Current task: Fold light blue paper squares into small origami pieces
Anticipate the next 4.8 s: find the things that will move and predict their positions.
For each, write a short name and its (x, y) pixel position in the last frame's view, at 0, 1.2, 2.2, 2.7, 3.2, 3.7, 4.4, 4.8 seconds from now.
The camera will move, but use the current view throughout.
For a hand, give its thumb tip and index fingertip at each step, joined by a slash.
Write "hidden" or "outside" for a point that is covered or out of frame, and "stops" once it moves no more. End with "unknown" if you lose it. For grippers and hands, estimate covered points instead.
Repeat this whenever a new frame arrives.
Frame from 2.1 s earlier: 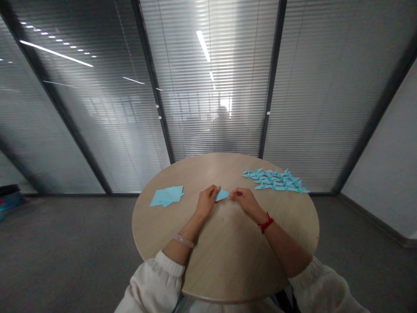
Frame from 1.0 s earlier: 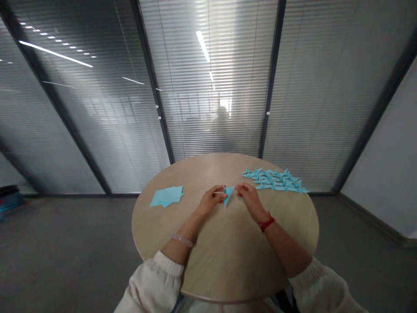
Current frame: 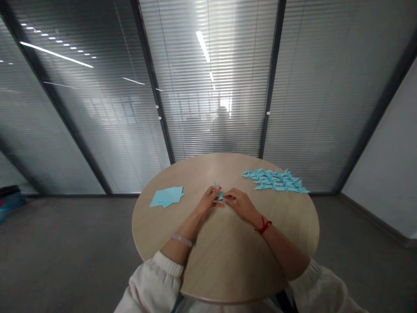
left hand: (220, 187)/(222, 191) (223, 192)/(226, 190) (220, 191)/(221, 193) (222, 196)/(221, 196) (223, 191)/(229, 198) (230, 206)/(230, 203) (226, 198)/(225, 196) (229, 198)/(226, 194)
right hand: (224, 200)/(222, 198) (233, 189)/(232, 191) (235, 196)/(223, 194) (224, 205)/(222, 203) (225, 195)/(226, 195) (225, 194)/(228, 194) (227, 197)/(228, 188) (228, 195)/(227, 197)

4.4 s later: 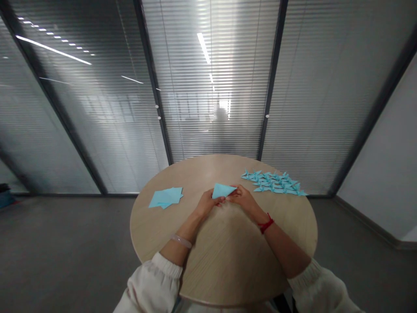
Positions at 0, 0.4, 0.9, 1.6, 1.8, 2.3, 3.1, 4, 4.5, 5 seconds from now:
light blue origami paper: (223, 190) (226, 191) (224, 190) (224, 189) (225, 187) (229, 183) (227, 193) (226, 194) (226, 194) (227, 188)
left hand: (227, 200)/(226, 198) (230, 200)/(226, 196) (230, 199)/(227, 195) (230, 197)/(225, 194) (229, 196)/(224, 191) (222, 192)/(218, 188) (225, 194)/(230, 195) (223, 191)/(225, 194) (223, 192)/(220, 196) (221, 190)/(222, 193)
right hand: (227, 199)/(229, 189) (228, 197)/(227, 199) (235, 189)/(236, 191) (235, 189)/(238, 195) (238, 187)/(240, 192) (243, 184)/(244, 187) (241, 184)/(240, 187) (229, 196)/(228, 190) (232, 193)/(233, 194) (234, 189)/(232, 188)

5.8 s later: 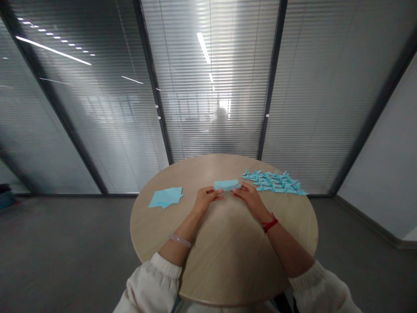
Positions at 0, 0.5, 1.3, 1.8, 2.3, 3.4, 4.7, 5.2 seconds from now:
light blue origami paper: (227, 185) (228, 187) (226, 192) (228, 193) stops
left hand: (223, 191)/(223, 191) (227, 193)/(221, 191) (226, 191)/(221, 195) (228, 193)/(223, 196) (226, 192)/(223, 187) (224, 189)/(222, 189) (228, 198)/(222, 186) (219, 186)/(218, 191)
right hand: (234, 189)/(234, 189) (233, 190)/(238, 187) (231, 191)/(235, 195) (231, 192)/(231, 193) (230, 192)/(231, 194) (230, 192)/(230, 194) (231, 192)/(230, 194) (229, 196)/(229, 197)

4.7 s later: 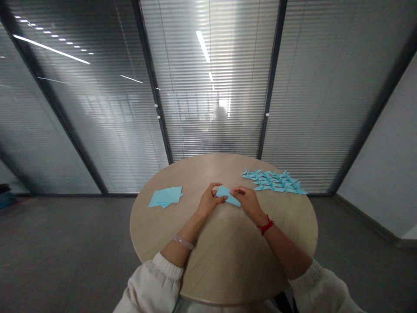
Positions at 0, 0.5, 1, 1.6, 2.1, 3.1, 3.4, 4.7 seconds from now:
light blue origami paper: (227, 196) (225, 196) (214, 195) (222, 199) (223, 198) (225, 199) (225, 199) (227, 196)
left hand: (228, 198)/(222, 186) (218, 186)/(218, 191) (209, 183)/(210, 190) (217, 186)/(218, 193) (220, 187)/(218, 193) (225, 192)/(223, 198) (225, 193)/(222, 199) (229, 197)/(222, 205)
right hand: (231, 192)/(230, 193) (228, 195)/(228, 196) (222, 203)/(223, 205) (222, 200)/(222, 202) (224, 199)/(225, 201) (226, 198)/(227, 202) (226, 198)/(227, 203) (228, 197)/(231, 199)

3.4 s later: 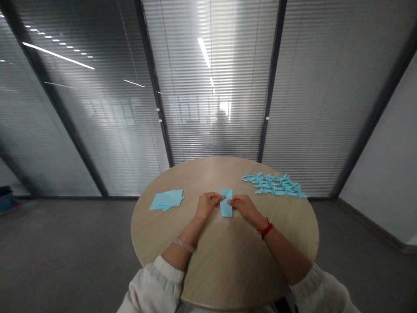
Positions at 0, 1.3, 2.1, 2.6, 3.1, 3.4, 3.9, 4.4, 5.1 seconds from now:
light blue origami paper: (226, 203) (228, 199) (229, 196) (230, 194) (229, 194) (226, 199) (224, 203) (224, 205) (223, 196)
left hand: (226, 196)/(223, 202) (230, 200)/(223, 208) (232, 202)/(228, 209) (232, 203)/(228, 211) (230, 200)/(228, 205) (228, 198)/(222, 205) (225, 194)/(222, 203) (221, 191)/(218, 202) (223, 194)/(222, 199)
right hand: (227, 202)/(228, 206) (229, 200)/(232, 203) (231, 196)/(232, 199) (232, 194)/(233, 197) (231, 196)/(233, 199) (229, 199)/(229, 201) (226, 203)/(228, 205) (225, 206)/(228, 208) (228, 200)/(229, 189)

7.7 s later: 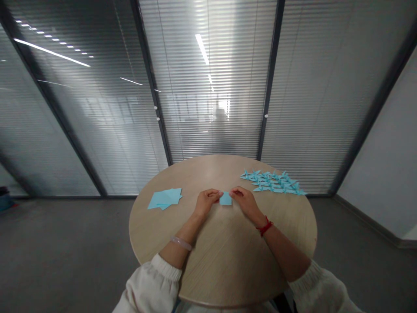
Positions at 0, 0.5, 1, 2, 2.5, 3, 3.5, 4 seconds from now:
light blue origami paper: (225, 199) (226, 196) (226, 194) (221, 200) (222, 202) (225, 204) (231, 207) (231, 204)
left hand: (224, 194)/(222, 196) (224, 192)/(223, 196) (222, 191)/(222, 199) (218, 190)/(217, 199) (220, 192)/(220, 199) (225, 194)/(226, 198) (230, 203)/(227, 210) (229, 205)/(229, 206)

